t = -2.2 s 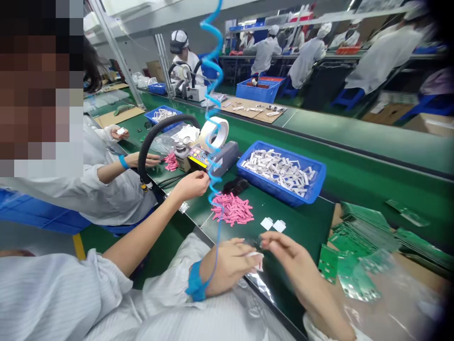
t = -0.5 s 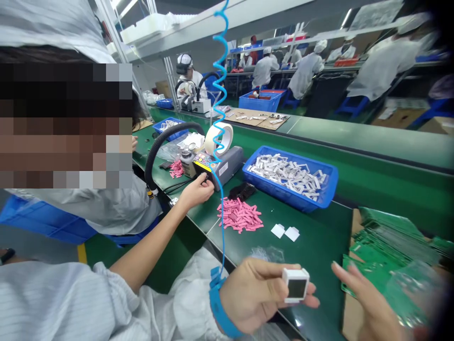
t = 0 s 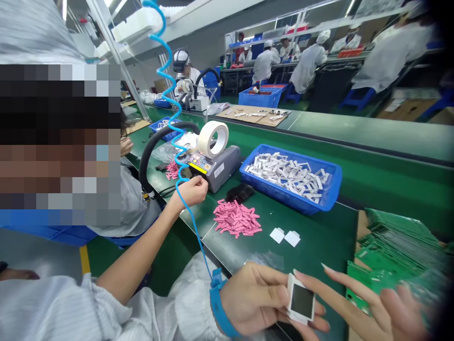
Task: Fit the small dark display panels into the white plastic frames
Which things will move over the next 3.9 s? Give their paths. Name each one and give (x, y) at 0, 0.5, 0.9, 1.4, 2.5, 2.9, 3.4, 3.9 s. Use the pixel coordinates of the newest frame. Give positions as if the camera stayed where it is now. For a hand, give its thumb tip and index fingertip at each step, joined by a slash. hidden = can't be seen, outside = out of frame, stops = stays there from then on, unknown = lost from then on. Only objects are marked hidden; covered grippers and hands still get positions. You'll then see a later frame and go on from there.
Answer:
white plastic frame with dark display: (301, 299) (280, 260) (285, 263) (288, 268) (293, 297) (293, 291) (292, 282) (309, 289)
green circuit board: (358, 285) (358, 285) (358, 285) (358, 285) (358, 285) (358, 285) (363, 284) outside
left hand: (296, 290)/(321, 309) (273, 257)/(287, 256) (283, 267)/(290, 259) (292, 276)/(295, 261) unknown

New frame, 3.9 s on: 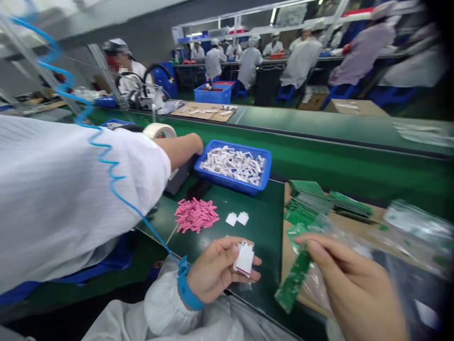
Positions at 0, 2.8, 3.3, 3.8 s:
green circuit board: (294, 279) (303, 162) (342, 158) (342, 158)
right hand: (296, 245)/(286, 247) (302, 166)/(308, 171) (243, 212)/(248, 204) (238, 227)/(242, 212)

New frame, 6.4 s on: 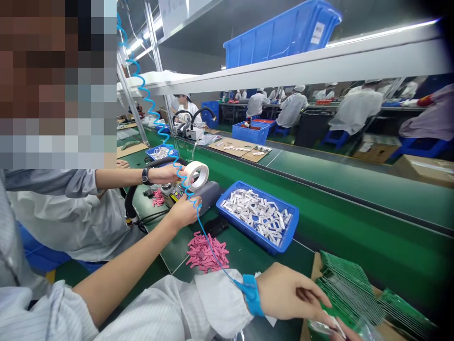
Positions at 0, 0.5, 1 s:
empty white plastic frame: (339, 328) (322, 319) (297, 283)
left hand: (343, 331)/(336, 306) (329, 312)/(333, 312) (296, 271)/(318, 275)

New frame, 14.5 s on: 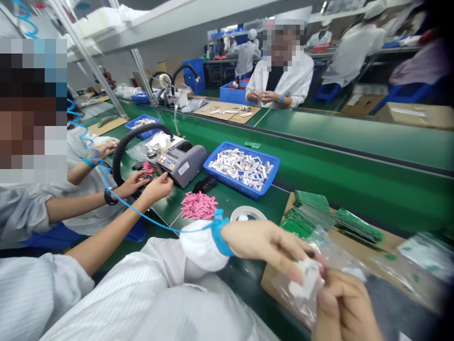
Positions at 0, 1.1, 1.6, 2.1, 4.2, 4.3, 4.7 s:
empty white plastic frame: (306, 279) (284, 274) (290, 263) (284, 269) (265, 223) (270, 225) (289, 235)
small dark display panel: hidden hidden hidden (305, 256) (292, 223) (297, 227) (310, 239)
left hand: (307, 286)/(312, 280) (293, 293)/(296, 280) (269, 267)/(308, 272) (281, 269)/(314, 279) (259, 207)/(283, 227) (265, 210)/(290, 231) (285, 220)/(310, 244)

